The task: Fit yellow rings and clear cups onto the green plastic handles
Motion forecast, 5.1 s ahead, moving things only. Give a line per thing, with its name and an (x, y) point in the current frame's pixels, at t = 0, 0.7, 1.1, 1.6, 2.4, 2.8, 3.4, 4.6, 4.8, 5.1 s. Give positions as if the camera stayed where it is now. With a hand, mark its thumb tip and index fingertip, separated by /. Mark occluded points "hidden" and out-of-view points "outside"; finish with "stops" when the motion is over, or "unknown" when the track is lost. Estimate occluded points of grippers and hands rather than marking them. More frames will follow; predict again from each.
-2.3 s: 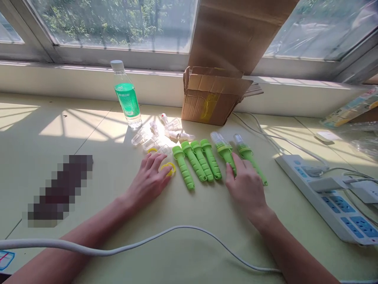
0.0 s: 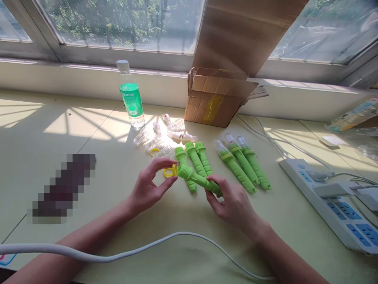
green plastic handle: (199, 180) (199, 181) (194, 187) (195, 185) stops
left hand: (175, 179)/(175, 164) (174, 175)/(171, 164) (175, 171)/(170, 171) (173, 177)/(173, 171) (172, 177)/(173, 169) (170, 178)/(174, 170) (172, 177)/(176, 171) stops
right hand: (210, 191)/(207, 182) (210, 191)/(207, 183) (209, 196)/(201, 188) (210, 192)/(200, 184) stops

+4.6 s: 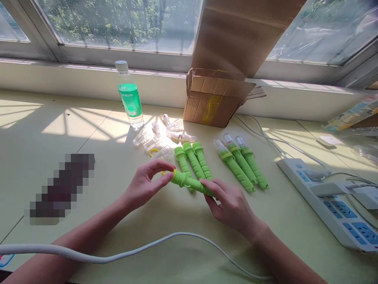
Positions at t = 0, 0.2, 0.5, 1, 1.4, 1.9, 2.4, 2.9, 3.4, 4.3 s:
left hand: (174, 176)/(174, 169) (174, 175)/(175, 170) (174, 175)/(177, 169) (175, 173)/(174, 171) (179, 184)/(171, 175) (179, 184)/(168, 178) (176, 175)/(169, 178) (177, 180)/(169, 178) (177, 182)/(171, 180) (176, 185)/(174, 179)

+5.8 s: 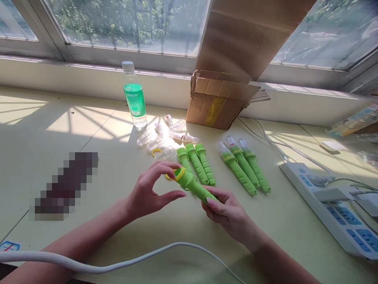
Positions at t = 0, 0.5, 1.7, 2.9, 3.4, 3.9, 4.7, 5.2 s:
green plastic handle: (198, 189) (200, 196) (200, 199) (201, 203) stops
yellow ring: (180, 174) (179, 175) (184, 179) (186, 185) stops
left hand: (182, 194)/(175, 180) (183, 192)/(173, 184) (184, 195)/(180, 187) (185, 198)/(184, 191) (184, 197)/(183, 190) (187, 199)/(184, 192) stops
right hand: (206, 200)/(194, 192) (207, 198)/(195, 205) (199, 205)/(194, 201) (196, 207)/(192, 200) (200, 201)/(193, 214) (195, 209)/(193, 203) (198, 202)/(195, 209) (199, 200)/(193, 203)

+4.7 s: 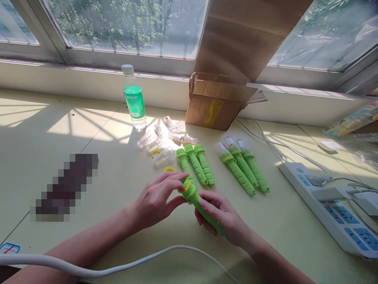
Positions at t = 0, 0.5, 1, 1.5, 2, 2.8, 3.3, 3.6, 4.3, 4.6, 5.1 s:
right hand: (197, 202)/(194, 209) (199, 200)/(192, 203) (194, 207)/(196, 202) (192, 209)/(192, 201) (194, 207)/(192, 205) (191, 208)/(193, 199) (196, 199)/(192, 204) (194, 211)/(194, 200) (194, 204)/(193, 203) (195, 204)/(192, 204) (196, 201)/(192, 211)

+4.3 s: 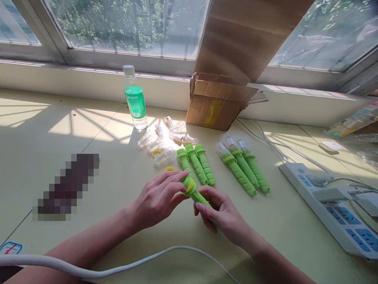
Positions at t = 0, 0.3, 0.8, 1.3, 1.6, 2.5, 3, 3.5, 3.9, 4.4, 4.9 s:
right hand: (195, 204)/(194, 204) (195, 204)/(193, 204) (197, 201)/(192, 211) (196, 202)/(191, 197) (194, 206)/(194, 198) (199, 202)/(194, 204) (199, 202)/(196, 212) (199, 201)/(196, 211) (195, 209)/(198, 205) (195, 207)/(196, 203) (198, 204)/(196, 202)

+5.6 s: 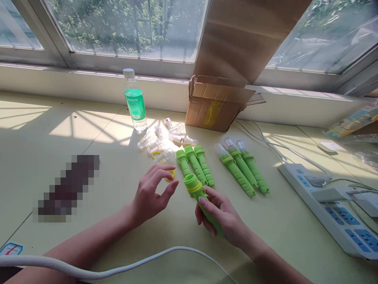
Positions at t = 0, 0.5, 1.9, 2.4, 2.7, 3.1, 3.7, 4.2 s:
green plastic handle: (204, 204) (205, 203) (206, 203) (206, 202) (205, 197) (200, 196) stops
small white light insert: (176, 139) (176, 139) (178, 138) (179, 139) (181, 140) (175, 160) (177, 178) (175, 179)
left hand: (175, 182)/(173, 182) (161, 162)/(161, 158) (175, 141)/(182, 137) (178, 137)/(181, 138) (181, 142)/(185, 139) (174, 160)/(178, 157) (177, 172)/(177, 166) (181, 181)/(178, 166)

